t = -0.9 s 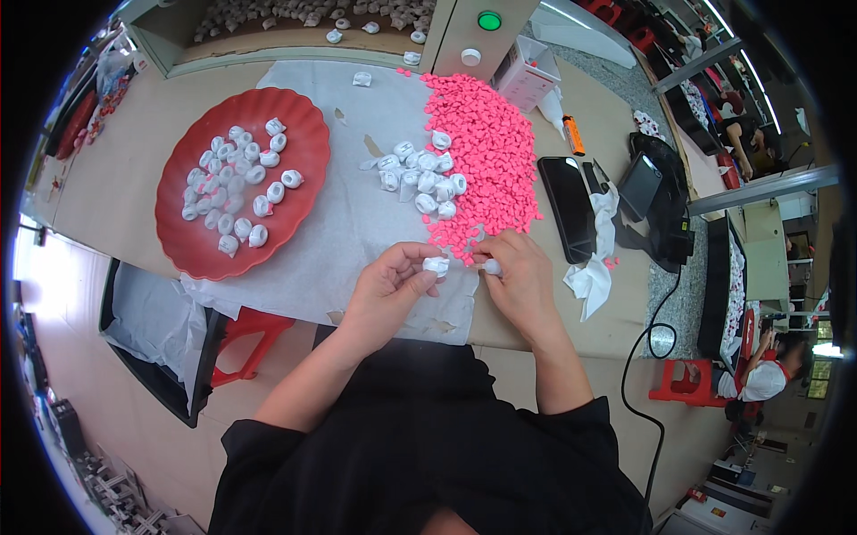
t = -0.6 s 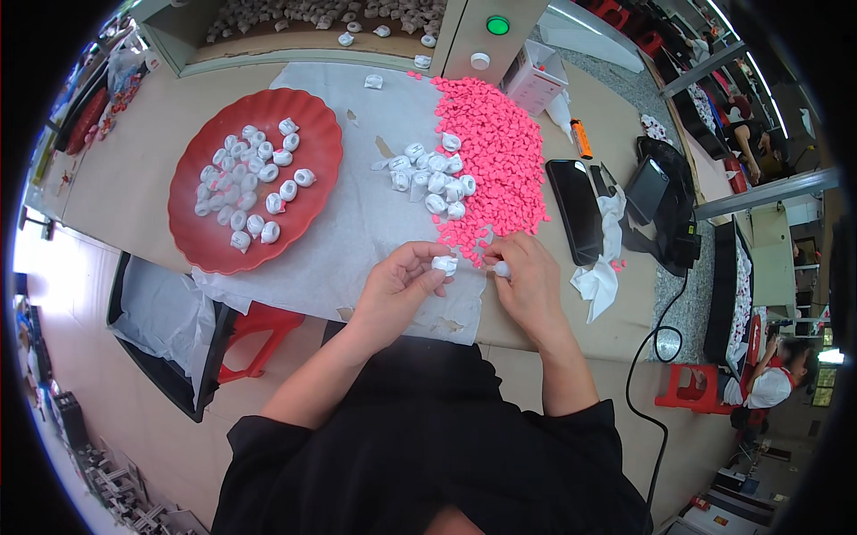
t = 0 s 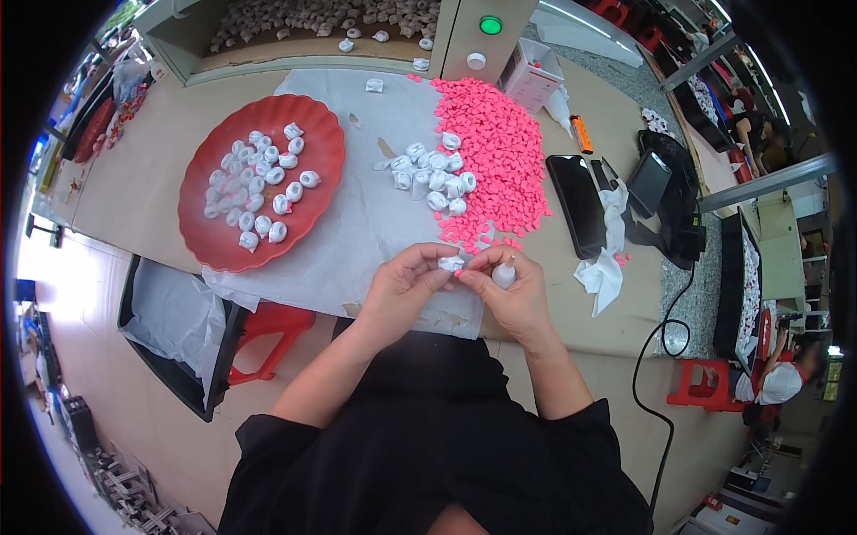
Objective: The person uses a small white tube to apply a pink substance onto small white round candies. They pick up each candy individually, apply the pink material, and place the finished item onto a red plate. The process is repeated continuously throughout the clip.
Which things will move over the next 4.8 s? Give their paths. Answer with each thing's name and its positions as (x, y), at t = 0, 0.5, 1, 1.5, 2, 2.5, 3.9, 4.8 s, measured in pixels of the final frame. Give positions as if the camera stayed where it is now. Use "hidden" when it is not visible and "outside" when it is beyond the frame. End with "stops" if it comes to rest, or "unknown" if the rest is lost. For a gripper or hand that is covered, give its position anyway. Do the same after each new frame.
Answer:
small white tube: (503, 274) (502, 269) (497, 286) (491, 296) (493, 295) (491, 301) (505, 282) (489, 297)

